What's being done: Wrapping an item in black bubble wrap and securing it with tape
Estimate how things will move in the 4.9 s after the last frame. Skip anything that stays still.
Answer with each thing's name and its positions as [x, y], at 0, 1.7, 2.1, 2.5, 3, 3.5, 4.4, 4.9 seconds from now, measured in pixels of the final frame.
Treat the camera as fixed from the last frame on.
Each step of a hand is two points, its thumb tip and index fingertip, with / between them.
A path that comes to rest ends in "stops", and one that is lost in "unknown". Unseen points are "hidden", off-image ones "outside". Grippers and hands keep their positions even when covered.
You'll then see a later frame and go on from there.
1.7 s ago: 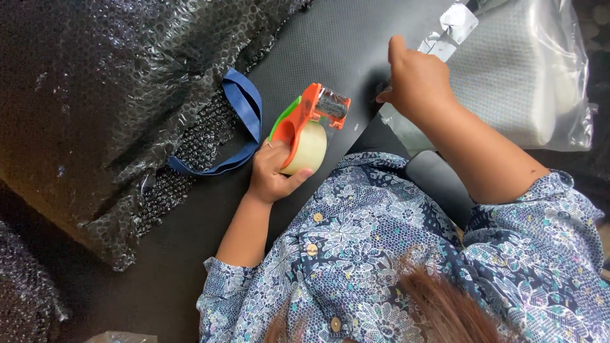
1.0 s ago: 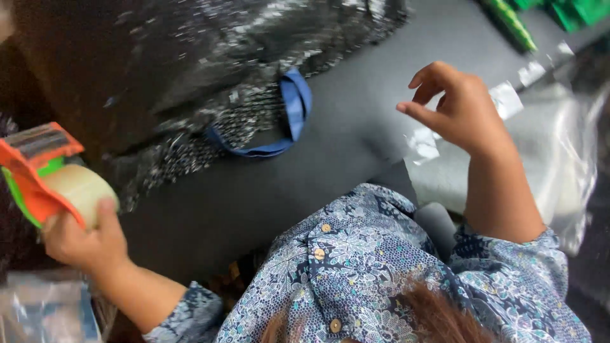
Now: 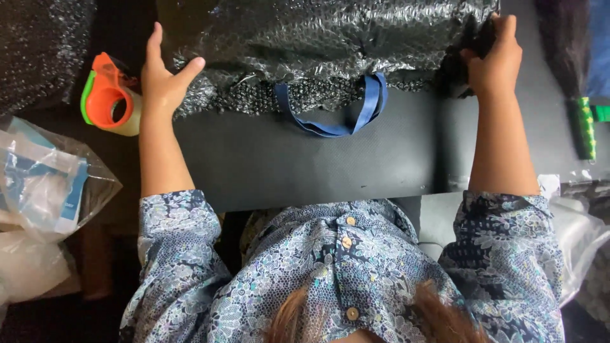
black bubble wrap package: [329, 43] [338, 63] [332, 60] [344, 63] [340, 67] [329, 65] [334, 64] [342, 70]
blue fabric bag with handles: [335, 112] [340, 66] [417, 74] [417, 74] [417, 74] [417, 74] hidden hidden
left hand: [198, 62]/[157, 23] [306, 16]/[300, 25] [327, 95]/[324, 94] [328, 109]/[328, 107] [333, 110]/[339, 96] [316, 101]/[320, 87] [343, 112]/[346, 116] [342, 111]/[357, 107]

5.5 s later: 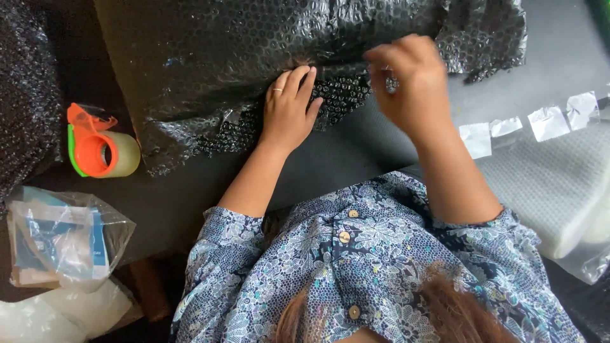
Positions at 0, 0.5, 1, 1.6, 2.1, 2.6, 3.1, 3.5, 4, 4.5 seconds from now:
black bubble wrap package: [300, 52] [299, 44] [301, 37] [297, 34] [297, 27] [295, 17] [294, 17] outside outside [287, 9]
left hand: [320, 98]/[314, 71] [318, 130]/[313, 84] [311, 88]/[307, 77] [296, 85]/[303, 66] [314, 93]/[318, 93] [317, 89]/[312, 57] [316, 90]/[311, 56] [317, 91]/[310, 54] [317, 93]/[310, 59] [319, 98]/[320, 68]
right hand: [378, 64]/[371, 53] [321, 114]/[332, 47] [339, 64]/[336, 72] [332, 40]/[332, 50] [327, 34]/[337, 37] [321, 30]/[346, 23] [327, 38]/[347, 29] outside outside outside

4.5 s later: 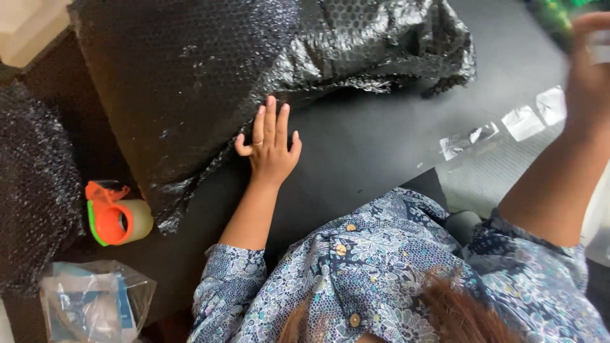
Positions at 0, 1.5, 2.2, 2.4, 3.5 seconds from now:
black bubble wrap package: [248, 67] [256, 62] [258, 60] [268, 48] [268, 64]
piece of clear tape: [599, 46] [287, 83] [282, 83] [288, 77] [337, 29]
left hand: [292, 130]/[285, 106] [290, 125]/[275, 103] [161, 181]/[131, 171] [182, 185]/[157, 170] [264, 190]/[252, 176]
right hand: [533, 22]/[557, 14] [282, 95]/[283, 86] [288, 101]/[281, 81] [308, 82]/[298, 60] [278, 176]/[285, 178]

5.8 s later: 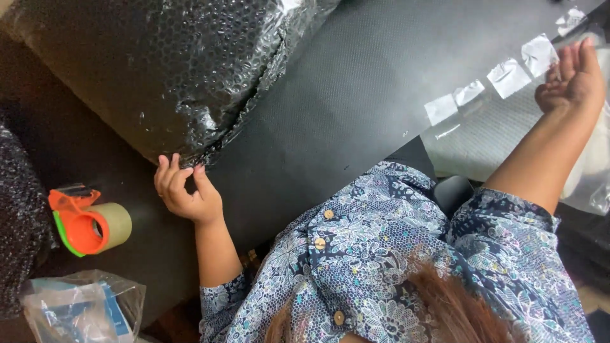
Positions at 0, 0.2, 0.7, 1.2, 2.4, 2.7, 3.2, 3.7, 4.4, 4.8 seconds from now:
black bubble wrap package: [176, 52] [174, 64] [201, 76] [201, 72] [191, 68] [194, 72] [207, 49] [206, 53] [148, 104] [162, 96]
piece of clear tape: [577, 40] [510, 69] [250, 182] [187, 167] [177, 150] [189, 147] hidden hidden hidden hidden
left hand: [196, 168]/[189, 171] [203, 169]/[195, 174] [202, 169]/[196, 174] [202, 164]/[196, 171] [214, 161]/[196, 162] [216, 162]/[195, 160] [172, 166]/[153, 164] [117, 188]/[83, 163] [289, 151]/[294, 147] [288, 160]/[294, 155]

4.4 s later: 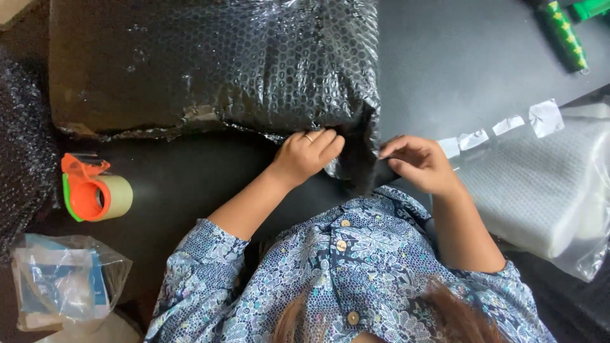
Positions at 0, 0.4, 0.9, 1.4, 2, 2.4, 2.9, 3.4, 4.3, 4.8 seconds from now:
black bubble wrap package: [219, 62] [238, 57] [235, 56] [236, 57] [229, 57] [223, 68] [223, 73] [217, 74] [228, 54] [233, 60]
piece of clear tape: hidden hidden hidden hidden hidden hidden [437, 156] [433, 154] [372, 153] [333, 117]
left hand: [336, 142]/[341, 140] [333, 150]/[339, 147] [355, 128]/[346, 134] [348, 122]/[344, 102] [363, 151]/[348, 115] [374, 154]/[340, 113] [362, 148]/[328, 117] [364, 152]/[356, 120] [388, 161]/[381, 131] [389, 160]/[373, 149]
right hand: [390, 163]/[384, 155] [377, 161]/[351, 144] [349, 140]/[346, 127] [357, 114]/[371, 117] [351, 109]/[368, 109] [484, 93]/[499, 87] [535, 117]/[517, 114] [455, 143]/[441, 146] [375, 157]/[383, 153] [346, 113]/[347, 118]

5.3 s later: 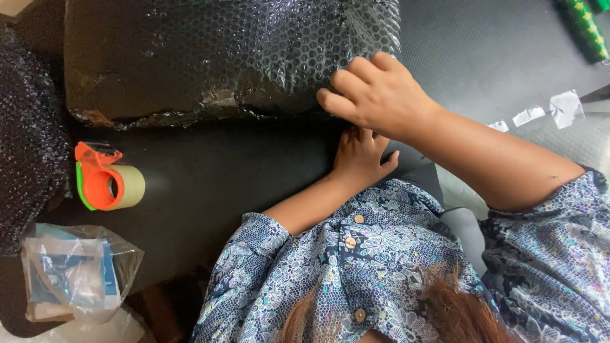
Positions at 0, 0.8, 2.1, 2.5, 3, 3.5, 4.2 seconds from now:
black bubble wrap package: [232, 52] [237, 51] [222, 75] [220, 77] [293, 62] [314, 70] [304, 66]
left hand: [395, 151]/[382, 134] [398, 152]/[390, 120] [220, 195]/[188, 187] [281, 201]/[208, 187] [159, 145]/[99, 127] [267, 150]/[268, 128] [333, 162]/[316, 115]
right hand: [337, 85]/[328, 93] [335, 96]/[343, 61] [318, 193]/[309, 161] [342, 9]/[354, 5] [342, 188]/[349, 170] [308, 181]/[300, 170] [347, 107]/[349, 107]

